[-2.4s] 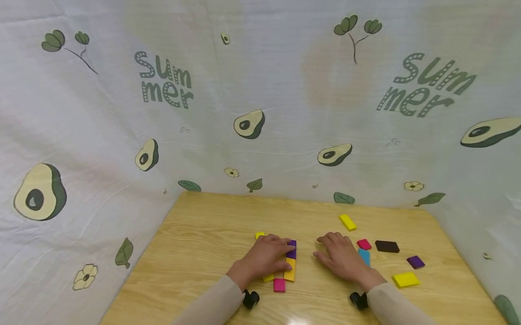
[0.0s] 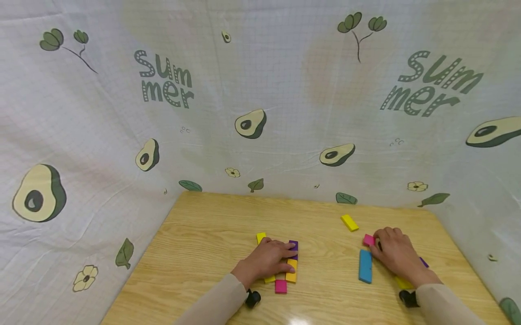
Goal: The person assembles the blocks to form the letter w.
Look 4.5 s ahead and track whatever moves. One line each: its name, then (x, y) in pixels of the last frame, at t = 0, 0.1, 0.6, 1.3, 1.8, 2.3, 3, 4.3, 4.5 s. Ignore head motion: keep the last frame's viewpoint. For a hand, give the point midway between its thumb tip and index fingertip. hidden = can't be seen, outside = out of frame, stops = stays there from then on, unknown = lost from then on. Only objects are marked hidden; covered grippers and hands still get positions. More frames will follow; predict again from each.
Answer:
small pink square block: (369, 240) (369, 238) (346, 236) (309, 238) (306, 239) stops
right hand: (378, 246) (377, 244) (354, 241) (316, 242) (312, 243) stops

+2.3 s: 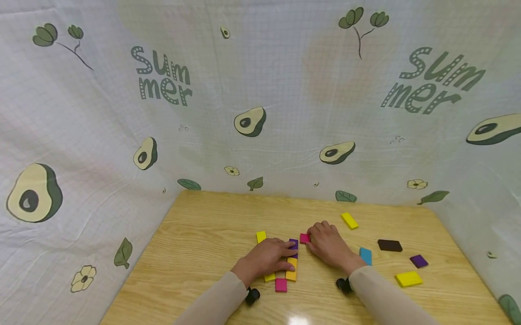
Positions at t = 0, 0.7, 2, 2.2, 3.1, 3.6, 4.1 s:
right hand: (310, 242) (309, 241) (308, 241) (311, 240) (354, 233) (354, 242) (358, 231)

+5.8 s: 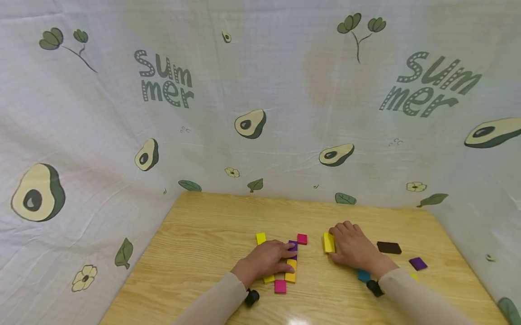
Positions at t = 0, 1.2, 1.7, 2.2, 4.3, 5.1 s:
short yellow rectangular block: (329, 242) (314, 252) stops
right hand: (333, 246) (317, 257) (317, 256) (316, 257) (391, 252) (395, 256)

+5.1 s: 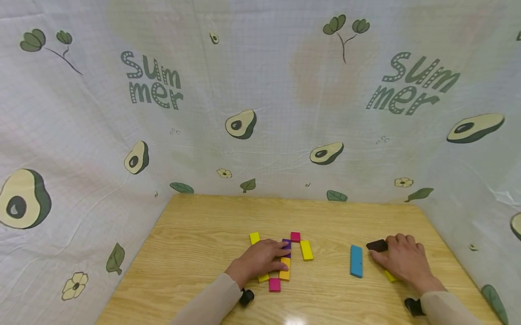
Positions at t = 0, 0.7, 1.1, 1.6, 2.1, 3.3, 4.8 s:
dark brown rectangular block: (378, 246) (368, 239) (341, 248) (324, 269) (323, 272) (312, 271) (312, 272)
right hand: (384, 250) (376, 245) (347, 253) (328, 273) (327, 277) (318, 275) (316, 276)

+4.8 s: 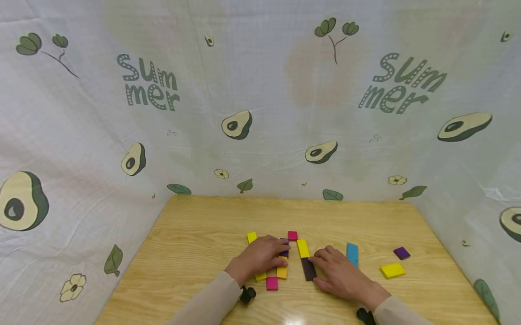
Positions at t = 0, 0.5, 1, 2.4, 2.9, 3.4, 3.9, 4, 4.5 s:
small purple square block: (401, 253) (401, 253) (401, 253) (401, 253) (402, 253) (402, 252) (394, 247) (389, 248) (353, 260)
left hand: (292, 260) (301, 266) (310, 271) (312, 276) (312, 277) unknown
right hand: (313, 273) (313, 273) (323, 269) (409, 253) (414, 256) (414, 258) (403, 254) (398, 255) (360, 267)

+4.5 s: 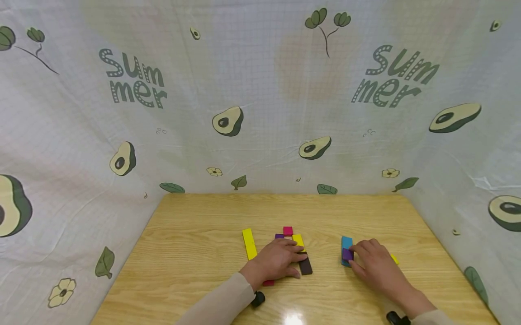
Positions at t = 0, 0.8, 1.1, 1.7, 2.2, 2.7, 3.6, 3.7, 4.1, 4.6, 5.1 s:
small purple square block: (348, 255) (319, 282) stops
long light blue block: (347, 245) (347, 245) (347, 245) (347, 245) (347, 245) (347, 245) (347, 253) (347, 253) (347, 258) (335, 262) (331, 261)
right hand: (355, 261) (324, 287) (322, 285) (322, 285) (322, 284) (336, 274) (352, 257) (352, 257) (352, 262) (340, 267) (335, 266)

